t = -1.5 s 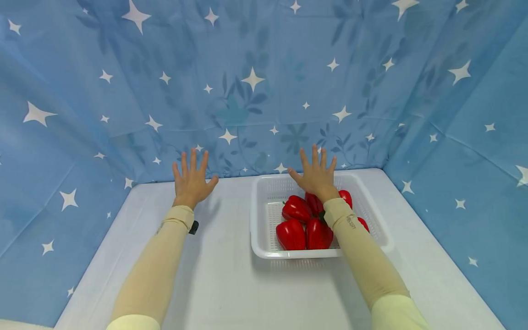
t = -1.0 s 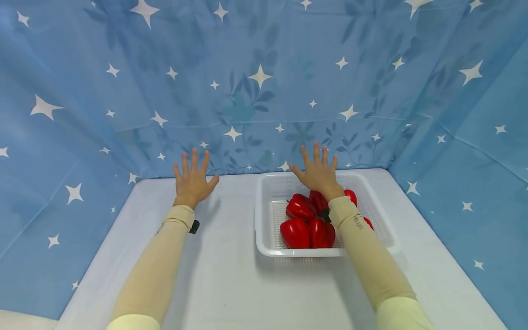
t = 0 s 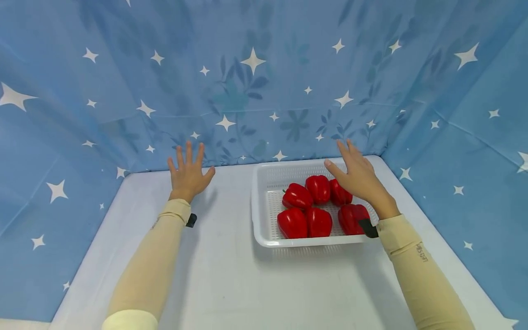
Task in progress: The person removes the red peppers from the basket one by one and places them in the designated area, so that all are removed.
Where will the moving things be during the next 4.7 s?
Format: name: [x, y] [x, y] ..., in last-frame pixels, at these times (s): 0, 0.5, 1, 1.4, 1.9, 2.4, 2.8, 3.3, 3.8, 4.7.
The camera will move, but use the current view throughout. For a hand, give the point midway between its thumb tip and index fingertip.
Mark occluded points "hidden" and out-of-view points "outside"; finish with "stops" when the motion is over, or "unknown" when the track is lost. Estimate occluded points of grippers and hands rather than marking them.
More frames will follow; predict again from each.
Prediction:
left hand: [210, 156] [211, 159] [211, 161] [217, 159] [229, 154] [250, 155] [271, 162] [289, 172] [298, 179] [302, 189]
right hand: [338, 154] [369, 181] [376, 206] [374, 208] [376, 207] [377, 208] stops

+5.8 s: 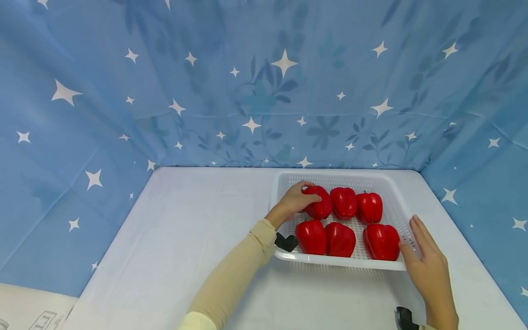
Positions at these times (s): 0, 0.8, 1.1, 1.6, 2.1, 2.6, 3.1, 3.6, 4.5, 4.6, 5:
red bell pepper: [318, 202] [295, 185] [260, 182] [248, 201] stops
left hand: [323, 193] [295, 173] [261, 173] [248, 192] [249, 195] [250, 194] [245, 192] [235, 180] [287, 162] [296, 162] [328, 183]

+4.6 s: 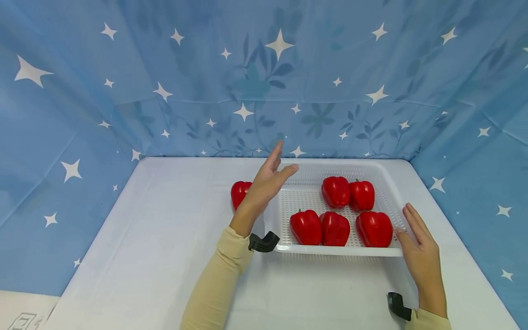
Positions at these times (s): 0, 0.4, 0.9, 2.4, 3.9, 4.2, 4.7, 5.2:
red bell pepper: [306, 227] [306, 227] [306, 227] [311, 228] [316, 225] [316, 223] stops
left hand: [293, 153] [324, 173] [331, 209] [318, 222] [322, 221] [323, 218] stops

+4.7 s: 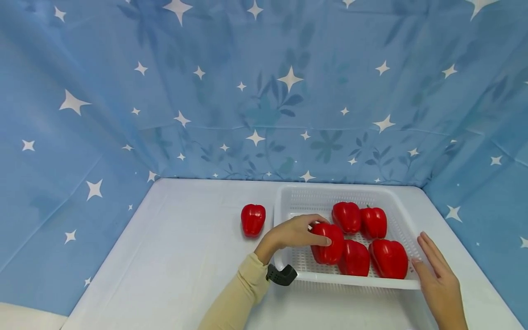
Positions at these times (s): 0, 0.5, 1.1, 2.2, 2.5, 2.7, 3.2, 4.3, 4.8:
red bell pepper: [328, 243] [328, 243] [325, 241] [296, 234] [285, 232] [278, 233] [259, 235] [250, 251] [250, 253]
left hand: [334, 238] [335, 237] [331, 234] [298, 223] [286, 222] [278, 223] [258, 226] [250, 244] [251, 246]

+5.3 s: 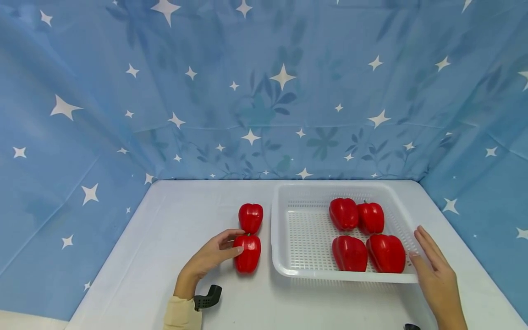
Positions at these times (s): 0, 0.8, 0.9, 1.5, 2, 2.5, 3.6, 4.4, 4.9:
left hand: [247, 242] [230, 204] [233, 199] [256, 181] [281, 178] [312, 177] [350, 184] [354, 196] [349, 203]

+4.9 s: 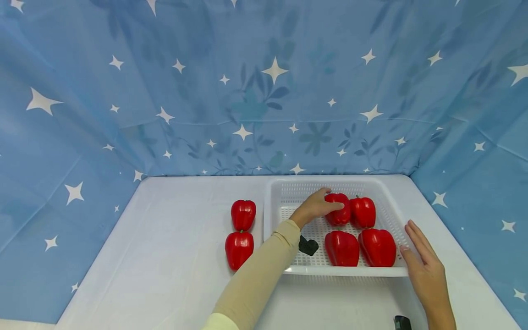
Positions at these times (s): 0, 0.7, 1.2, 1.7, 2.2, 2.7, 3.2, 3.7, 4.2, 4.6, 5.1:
red bell pepper: [337, 209] [339, 211] [339, 211] [337, 207] [336, 201] [333, 196] [326, 193] [312, 192] [295, 192] [283, 191] [265, 191]
left hand: [342, 199] [340, 207] [343, 204] [341, 197] [339, 191] [334, 184] [327, 180] [313, 179] [296, 179] [283, 178] [264, 178]

